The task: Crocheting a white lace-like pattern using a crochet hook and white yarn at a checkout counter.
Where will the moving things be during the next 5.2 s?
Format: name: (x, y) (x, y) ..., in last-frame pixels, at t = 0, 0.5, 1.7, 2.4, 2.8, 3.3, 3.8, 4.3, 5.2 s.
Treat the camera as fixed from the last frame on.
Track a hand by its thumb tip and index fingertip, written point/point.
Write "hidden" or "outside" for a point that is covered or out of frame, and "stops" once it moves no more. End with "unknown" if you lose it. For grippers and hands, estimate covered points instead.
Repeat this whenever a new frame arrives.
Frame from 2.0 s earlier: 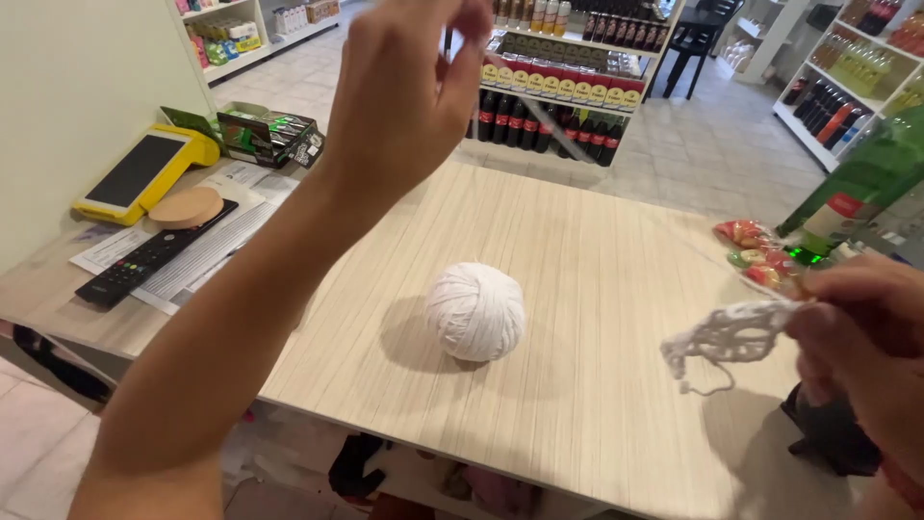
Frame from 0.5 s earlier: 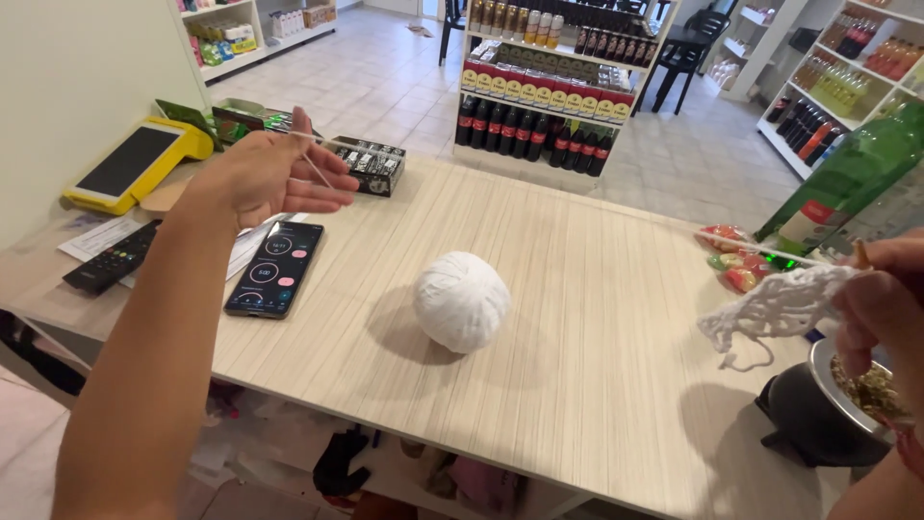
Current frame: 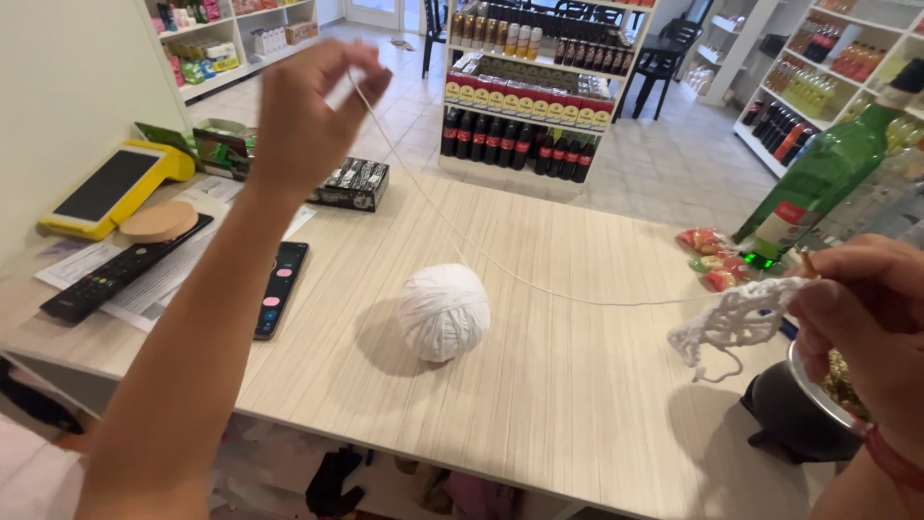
ball of white yarn: (443, 312) (437, 282) stops
white crocheted lace piece: (733, 319) (724, 306) (623, 337) (585, 322) (580, 305) (572, 305) (558, 298) (559, 303) (559, 308)
gold crochet hook: (808, 266) (790, 251) (652, 300) (598, 302) (612, 288) (599, 286) (595, 286) (605, 280) (589, 290)
left hand: (389, 71)/(377, 74) (142, 215)/(120, 123) (585, 355)/(614, 301) (588, 300)/(614, 266) (607, 296)/(608, 258) (596, 293)/(606, 269) (574, 287)/(581, 283) (578, 295)/(578, 295) (572, 300)/(580, 296)
right hand: (810, 279)/(806, 270) (790, 272)/(792, 262) (657, 311)/(656, 323) (608, 315)/(607, 324) (618, 295)/(603, 302) (606, 298)/(597, 297) (605, 298)/(606, 284) (647, 300)/(619, 277) (603, 309)/(586, 286)

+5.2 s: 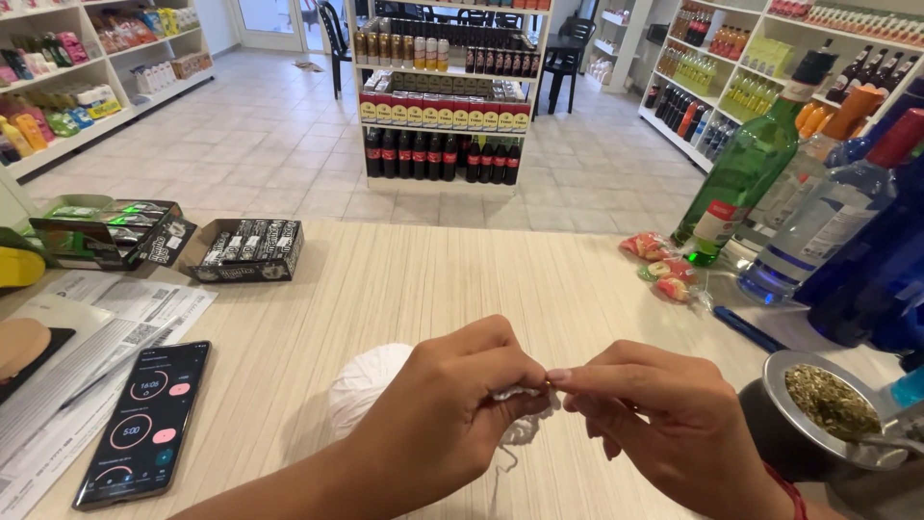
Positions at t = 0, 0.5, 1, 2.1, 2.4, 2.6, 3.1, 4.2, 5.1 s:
white crocheted lace piece: (525, 412) (534, 394) (543, 377) (536, 402) (533, 405) (525, 414) (505, 434) (503, 458) (519, 415)
gold crochet hook: (556, 381) (548, 350) (547, 353) (568, 358) (572, 356) (575, 364) (572, 394) (581, 404) (556, 376)
left hand: (539, 398)/(547, 393) (520, 328)/(524, 334) (519, 339)/(532, 314) (556, 373)/(547, 373) (556, 378)/(554, 382) (552, 384)/(552, 391) (529, 417)/(539, 429) (543, 430)/(544, 442) (534, 395)/(540, 397)
right hand: (576, 401)/(552, 380) (562, 377)/(541, 356) (562, 372)/(542, 357) (578, 366)/(580, 360) (596, 364)/(584, 358) (630, 382)/(586, 365) (617, 402)/(587, 392) (625, 416)/(596, 401) (582, 390)/(560, 378)

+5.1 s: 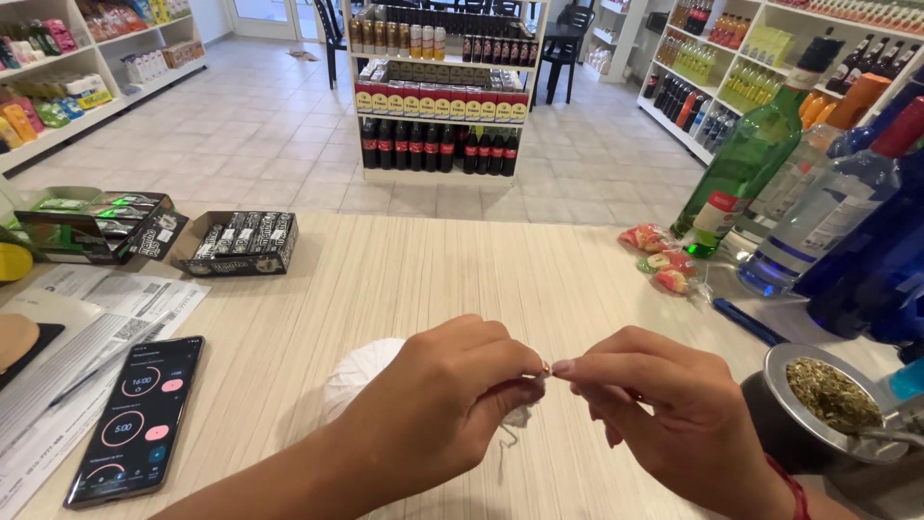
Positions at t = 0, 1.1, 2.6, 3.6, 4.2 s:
white crocheted lace piece: (515, 410) hidden (500, 426) (515, 449) (513, 413)
gold crochet hook: (553, 371) (544, 361) (577, 369) hidden (550, 377)
left hand: (530, 390)/(537, 392) (526, 334)/(515, 359) (537, 388)/(555, 393) (542, 422)/(544, 444) (522, 390)/(545, 389)
right hand: (580, 385)/(557, 373) (566, 378)/(550, 365) (633, 361)/(586, 362) (593, 402)/(557, 399) (575, 387)/(556, 377)

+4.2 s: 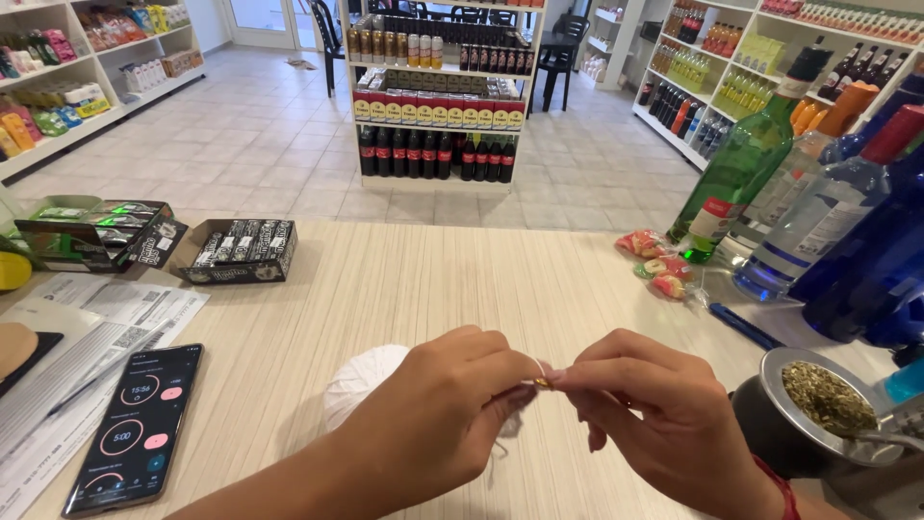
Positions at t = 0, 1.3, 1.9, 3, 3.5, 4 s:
white crocheted lace piece: (511, 417) (503, 433) (498, 472) hidden (520, 416) (500, 440)
gold crochet hook: (547, 381) (578, 368) (577, 415) (557, 354) (573, 355) (586, 374)
left hand: (521, 394)/(543, 393) (535, 391)/(553, 401) (539, 437)/(555, 449) (522, 341)/(531, 334) (533, 389)/(552, 387) (534, 403)/(546, 410)
right hand: (572, 391)/(554, 381) (636, 369)/(593, 367) (590, 391)/(580, 405) (575, 368)/(558, 361) (594, 359)/(591, 354) (633, 374)/(600, 369)

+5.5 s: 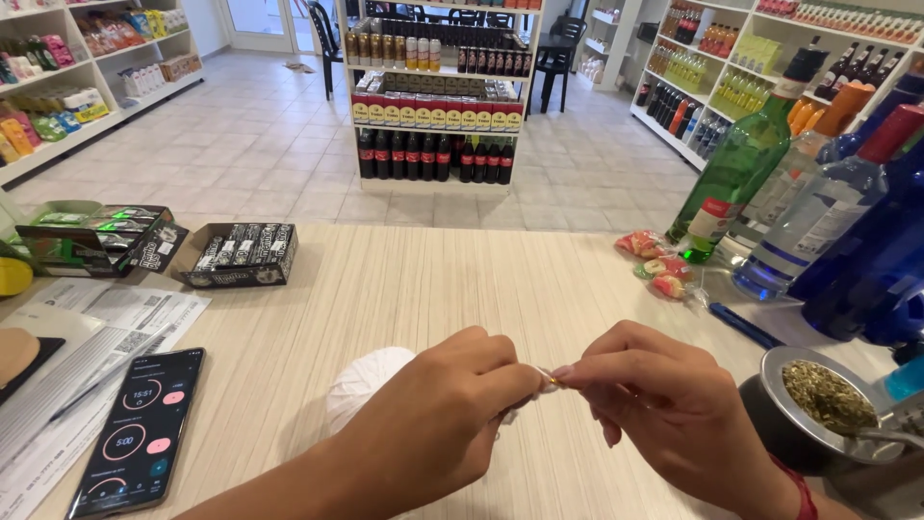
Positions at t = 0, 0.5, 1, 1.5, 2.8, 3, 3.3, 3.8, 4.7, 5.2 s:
white crocheted lace piece: (510, 410) (514, 414) (518, 417) (490, 433) (512, 440) (521, 407) hidden hidden hidden (505, 410)
gold crochet hook: (554, 380) (560, 352) (576, 353) (585, 373) (564, 396) (558, 380) (552, 366) (568, 354) (557, 356) (575, 358)
left hand: (494, 397)/(532, 398) (532, 344)/(530, 345) (517, 395)/(551, 389) (521, 399)/(539, 407) (522, 423)/(555, 428) (502, 397)/(536, 398) (521, 349)/(525, 350) (525, 357)/(541, 340) (498, 364)/(529, 356) (508, 386)/(550, 367)
right hand: (585, 387)/(558, 379) (577, 364)/(559, 356) (606, 355)/(590, 349) (617, 370)/(597, 363) (600, 396)/(564, 393) (592, 384)/(563, 375) (583, 372)/(558, 364) (585, 363)/(562, 351) (590, 363)/(567, 358) (595, 361)/(588, 350)

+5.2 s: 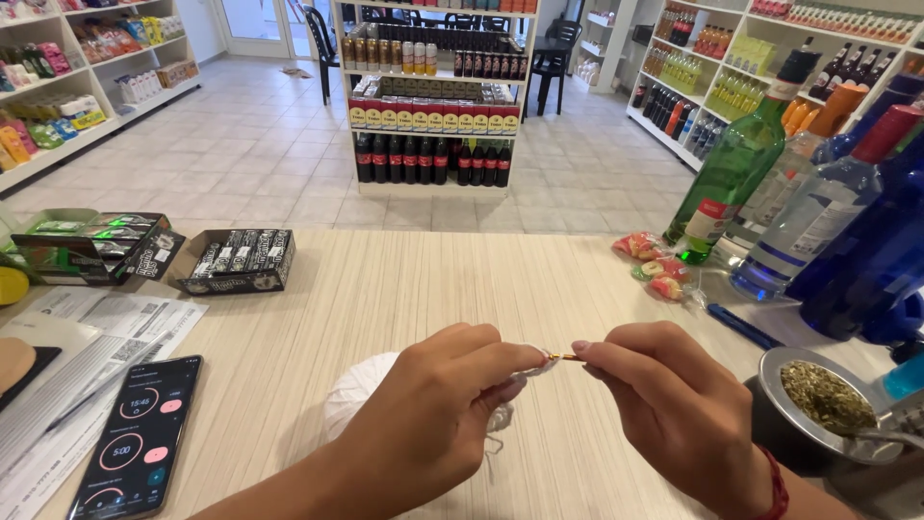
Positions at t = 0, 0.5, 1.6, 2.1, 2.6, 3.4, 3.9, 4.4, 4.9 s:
white crocheted lace piece: (501, 412) hidden (506, 422) (508, 431) (509, 437) (513, 438) (513, 428) (509, 429) (500, 430)
gold crochet hook: (570, 358) (567, 359) (580, 360) (579, 374) (575, 378) (571, 389) (574, 390) stops
left hand: (504, 387)/(546, 368) (479, 381)/(544, 350) (524, 400)/(553, 330) (526, 407)/(558, 331) (526, 414)/(555, 333) (531, 419)/(550, 364) (529, 412)/(561, 355) (535, 394)/(553, 357) (536, 378)/(546, 377)
right hand: (591, 362)/(583, 350) (594, 366)/(578, 355) (596, 384)/(564, 349) (590, 396)/(557, 357) (587, 401)/(554, 356) (581, 416)/(548, 369) (583, 415)/(556, 368) (591, 409)/(565, 361) (583, 414)/(565, 366)

